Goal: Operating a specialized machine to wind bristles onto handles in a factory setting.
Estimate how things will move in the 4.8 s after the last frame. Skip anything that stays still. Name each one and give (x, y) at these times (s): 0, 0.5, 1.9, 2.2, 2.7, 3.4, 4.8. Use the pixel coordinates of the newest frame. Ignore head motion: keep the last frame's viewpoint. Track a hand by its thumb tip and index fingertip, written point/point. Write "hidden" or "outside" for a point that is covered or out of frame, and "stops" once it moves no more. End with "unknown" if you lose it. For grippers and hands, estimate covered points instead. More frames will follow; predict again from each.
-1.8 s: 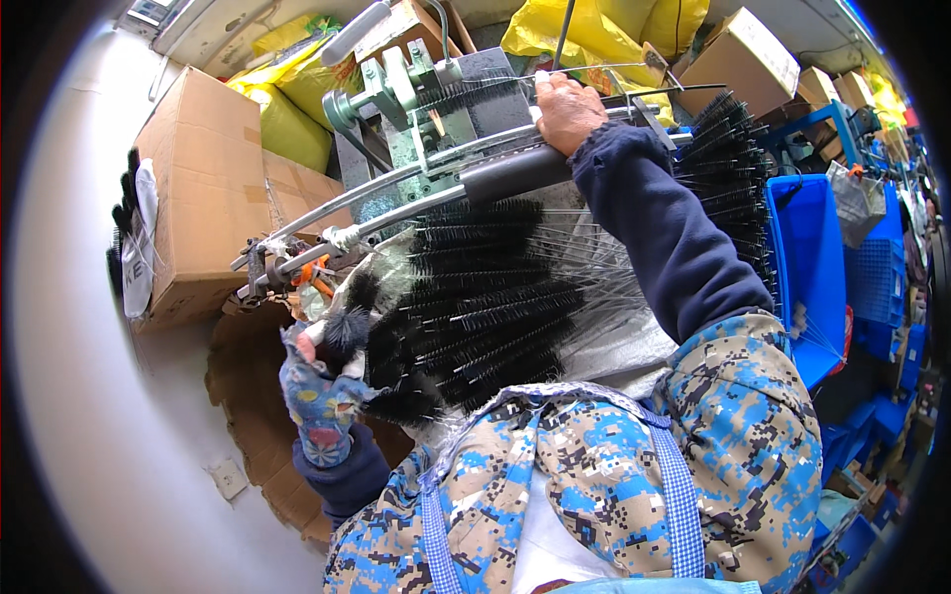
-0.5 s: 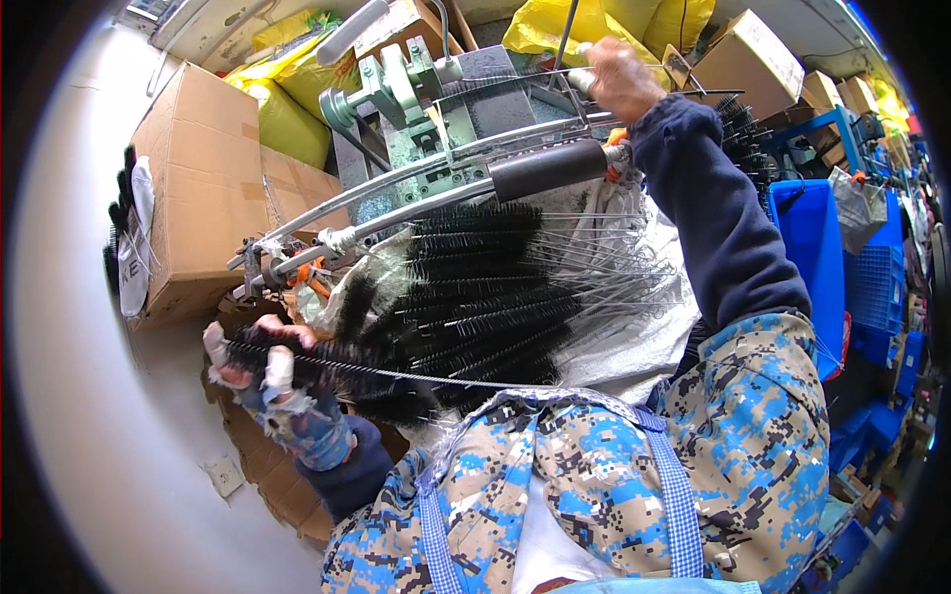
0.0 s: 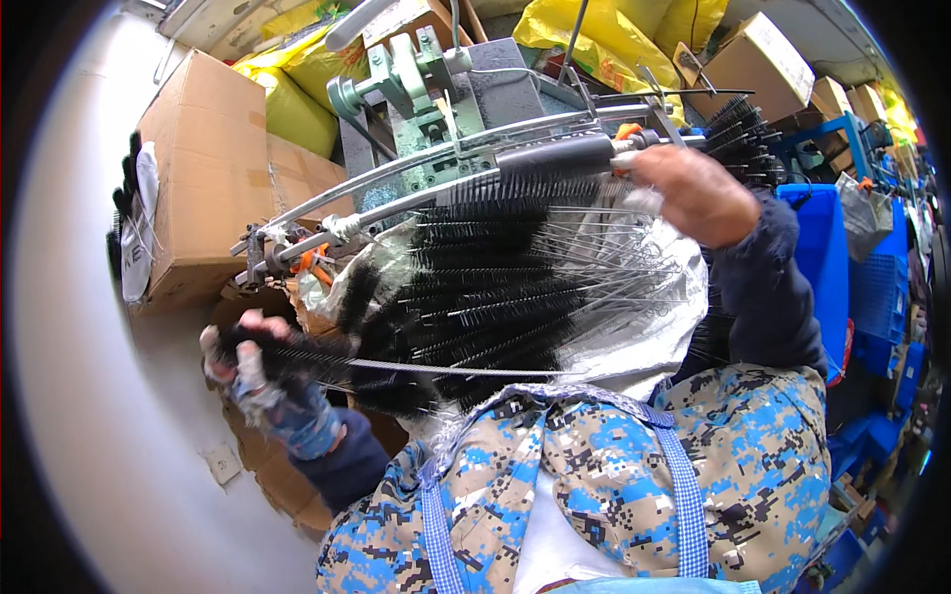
sliding machine carriage with black grip: (553, 159) (553, 159) (553, 159) (548, 160) (489, 176) (487, 180) (529, 166)
black wire-handled bottle brush: (528, 190) (494, 211) hidden hidden hidden hidden hidden
black wire-handled bottle brush: (305, 356) (514, 83) (480, 83) (494, 75) stops
black wire-handled bottle brush: hidden hidden (333, 361) (344, 345) (350, 357) (342, 375) (419, 350)
left hand: (250, 347)/(215, 325) (372, 302)/(336, 266) (270, 353)/(215, 326) (288, 342)/(243, 307) (243, 348)/(286, 309) (287, 366)/(266, 327) (405, 346)/(339, 310)
right hand: (632, 198)/(627, 162) (524, 99)/(523, 94) (502, 77)/(495, 73) (566, 103)/(576, 73) (511, 113)/(524, 92) (522, 118)/(524, 99) (565, 318)/(536, 265)

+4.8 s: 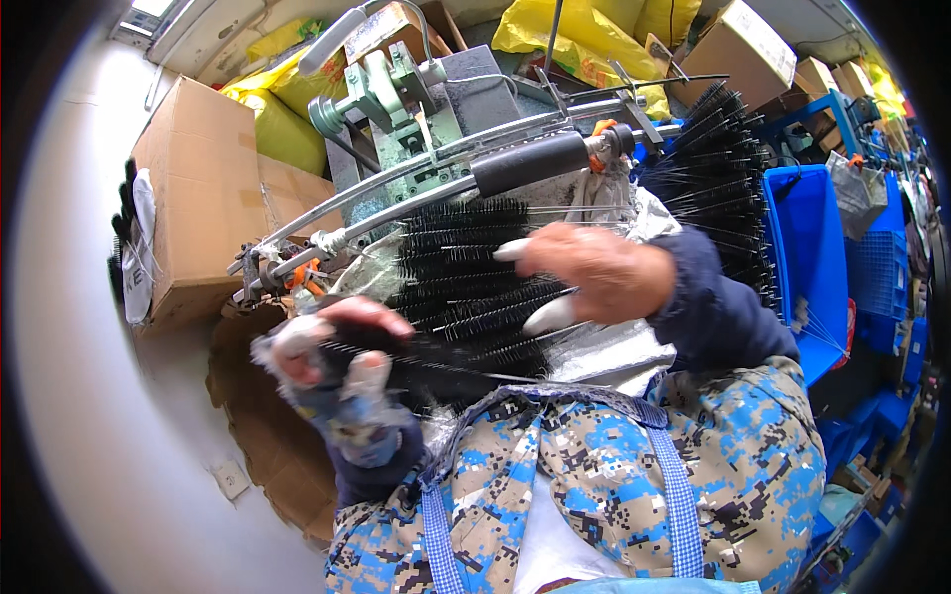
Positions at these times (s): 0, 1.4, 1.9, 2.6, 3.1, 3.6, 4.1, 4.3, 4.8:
sliding machine carriage with black grip: (529, 163) (529, 163) (529, 163) (529, 163) (529, 163) (529, 163) (528, 164) (501, 172) (401, 210)
black wire-handled bottle brush: (401, 359) (457, 103) (458, 100) (456, 99) (463, 101) (455, 94) (464, 89) stops
black wire-handled bottle brush: hidden hidden hidden (367, 340) (249, 379) (223, 416) (263, 408) (255, 417) (239, 435)
left hand: (388, 356)/(323, 325) (393, 364)/(381, 328) (383, 348)/(375, 316) (380, 350)/(371, 315) (258, 361)/(243, 349) (173, 469)/(147, 478) (197, 436)/(173, 429) (203, 443)/(182, 434) (191, 460)/(166, 461)
right hand: (550, 319)/(518, 269) (480, 97)/(473, 89) (478, 96)/(472, 88) (475, 93)/(472, 86) (476, 93)/(472, 87) (489, 81)/(480, 75) (547, 101)/(556, 70) (523, 105)/(535, 74) (438, 136)/(444, 112)

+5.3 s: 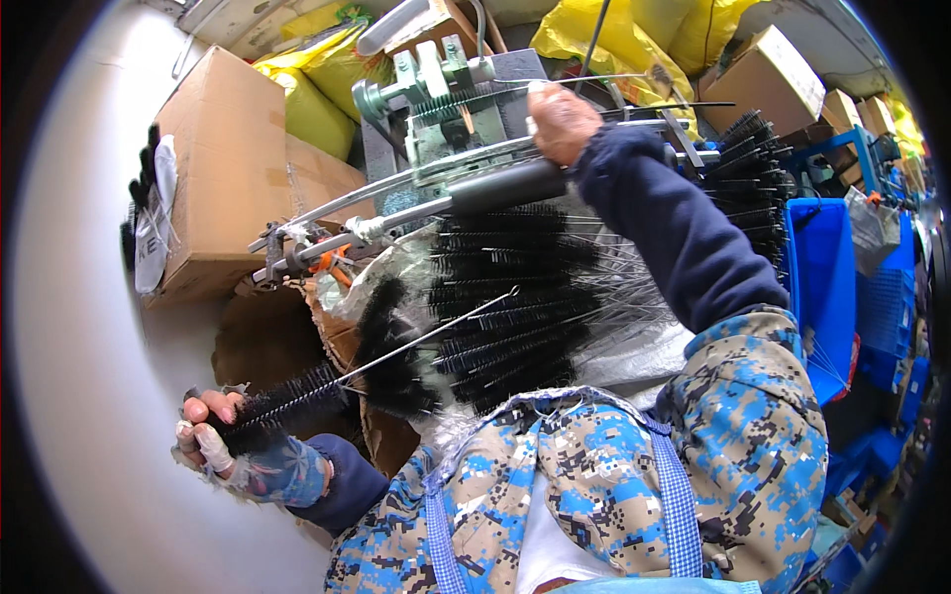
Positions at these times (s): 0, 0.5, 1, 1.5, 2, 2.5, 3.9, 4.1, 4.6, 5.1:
sliding machine carriage with black grip: (507, 187) (544, 182) stops
black wire-handled bottle brush: (468, 98) (522, 88) (529, 214) hidden hidden hidden hidden hidden hidden hidden
black wire-handled bottle brush: (279, 408) (280, 398) (294, 437) (497, 259) (508, 99) (505, 107) (504, 106) (506, 106) (507, 104) (498, 103)
black wire-handled bottle brush: hidden hidden hidden hidden hidden hidden (390, 307) (374, 312) (268, 395) (248, 425)
left hand: (211, 432)/(191, 425) (207, 422)/(185, 412) (198, 431)/(198, 414) (437, 343)/(398, 302) (419, 337)/(404, 295) (427, 325)/(406, 282) (403, 301)/(401, 280) (389, 306)/(379, 282) (199, 435)/(229, 440) (143, 467)/(183, 486)
right hand: (547, 122)/(545, 107) (626, 73)/(624, 57) (658, 253)/(644, 239) (529, 273)/(515, 253) (520, 108)/(514, 100) (523, 105)/(518, 98) (519, 102)/(516, 96) (521, 101)/(517, 95) (518, 102)/(514, 94) (510, 97)/(505, 92)

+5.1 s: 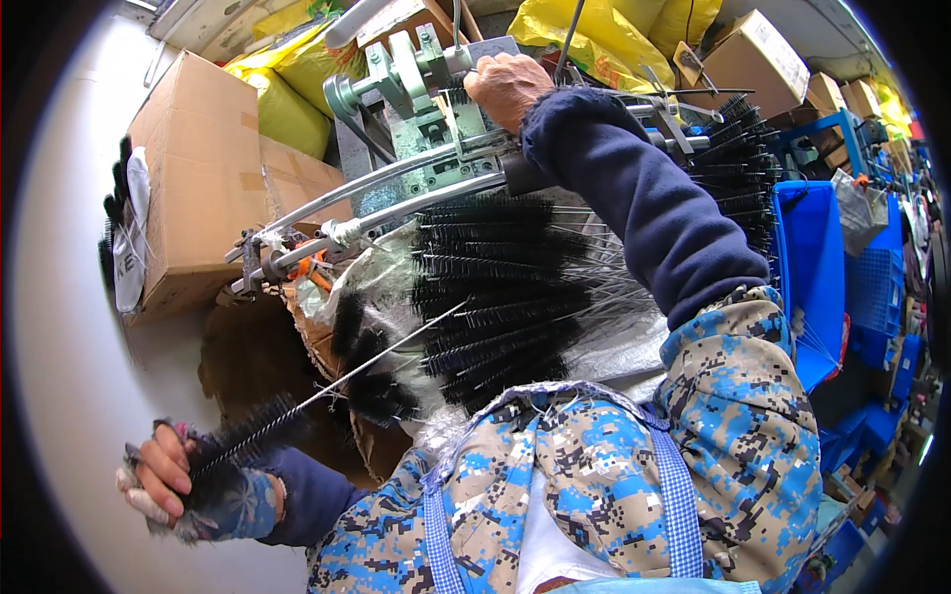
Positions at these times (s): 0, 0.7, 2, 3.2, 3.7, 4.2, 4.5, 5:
sliding machine carriage with black grip: (529, 174) (550, 166) (544, 173) (544, 173) (544, 173) (544, 173) (560, 170) (486, 192)
black wire-handled bottle brush: (478, 92) (498, 79) (496, 76) hidden hidden hidden hidden hidden
black wire-handled bottle brush: (238, 445) (280, 402) (330, 388) (492, 86) (490, 91) (492, 78) (500, 77) (500, 77)
black wire-handled bottle brush: (348, 321) (348, 321) (348, 321) (359, 304) (304, 324) (228, 471) (283, 398) (294, 402)
left hand: (140, 499)/(181, 513) (160, 428)/(191, 462) (211, 354)/(225, 362) (372, 318)/(341, 280) (307, 305)/(286, 291) (190, 490)/(160, 479) (228, 399)/(194, 352) (250, 391)/(207, 361)
right hand: (490, 86)/(486, 81) (564, 98)/(578, 69) (595, 55)/(602, 36) (514, 90)/(512, 84) (512, 92)/(508, 88) (532, 76)/(527, 62) (564, 102)/(574, 68) (511, 109)/(513, 88)

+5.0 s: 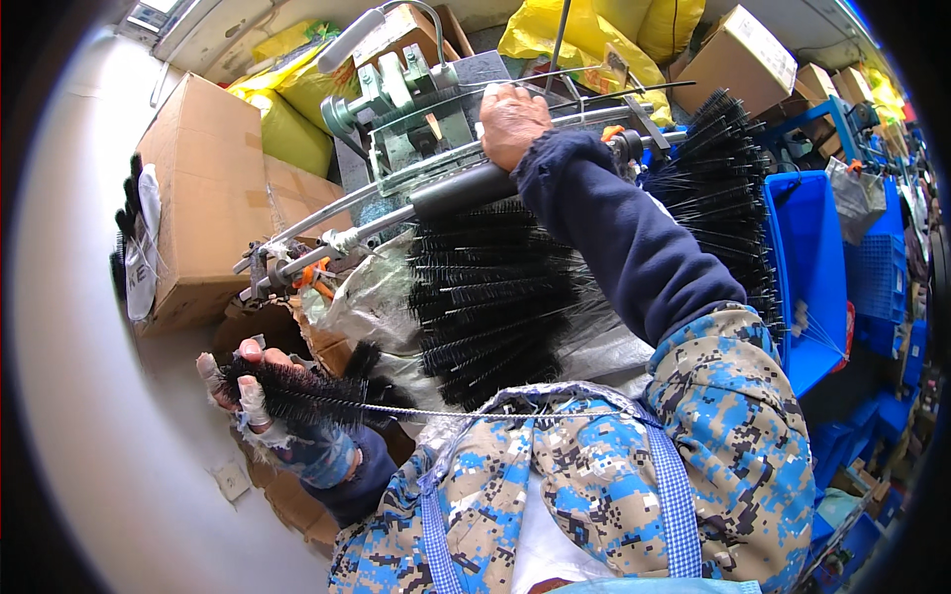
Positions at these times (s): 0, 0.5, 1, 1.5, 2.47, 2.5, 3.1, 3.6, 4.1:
sliding machine carriage with black grip: (465, 192) (415, 211) (529, 170) stops
black wire-handled bottle brush: (453, 99) (453, 99) (481, 90) (509, 199) (498, 220) stops
black wire-handled bottle brush: (294, 394) (329, 394) (336, 381) (325, 385) (481, 99) (481, 99) (481, 105) (476, 106) (473, 103)
left hand: (254, 383)/(215, 357) (286, 383)/(234, 359) (282, 367)/(241, 332) (278, 370)/(225, 359) (399, 389)/(371, 347) (399, 388)/(371, 347) (408, 373)/(389, 328) (395, 329)/(348, 288) (400, 367)/(369, 322)
right hand: (498, 121)/(500, 101) (452, 138)/(454, 124) (577, 52)/(586, 32) (613, 220)/(605, 194) (509, 104)/(501, 96) (509, 106)/(501, 98) (505, 107)/(504, 100) (494, 107)/(491, 102) (488, 100)/(485, 97)

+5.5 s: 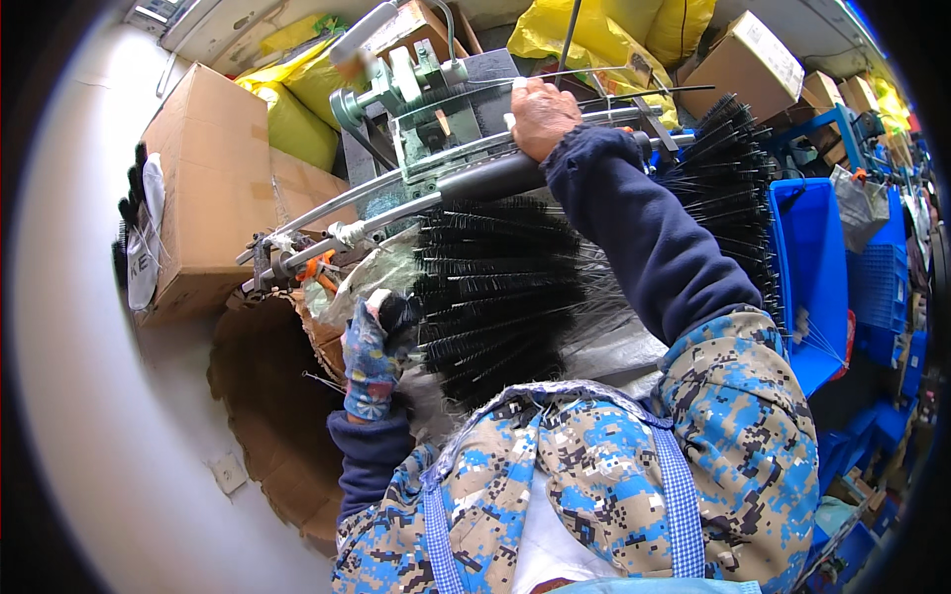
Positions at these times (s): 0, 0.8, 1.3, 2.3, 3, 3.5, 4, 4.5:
sliding machine carriage with black grip: (492, 181) (488, 181) (541, 165) (541, 165) (541, 165) (541, 165) (545, 163) (441, 196)
black wire-handled bottle brush: (461, 95) (461, 95) (496, 87) (531, 207) (531, 207) (531, 207) (531, 207) hidden
black wire-handled bottle brush: (395, 312) (375, 308) (205, 446) (497, 97) (487, 97) (483, 91) stops
black wire-handled bottle brush: hidden hidden (390, 309) (384, 296) (200, 453) (255, 395) (319, 367) (316, 377)
left hand: (411, 327)/(389, 291) (350, 305)/(357, 289) (185, 453)/(155, 405) (408, 312)/(378, 268) (169, 459)/(151, 453) (202, 402)/(197, 365) (268, 360)/(226, 319) (266, 371)/(234, 338)
right hand: (519, 115)/(527, 93) (526, 117)/(525, 101) (600, 61)/(598, 56) (520, 105)/(512, 97) (504, 101)/(497, 95) (499, 85)/(495, 81) (552, 109)/(563, 78) (461, 131)/(472, 108)

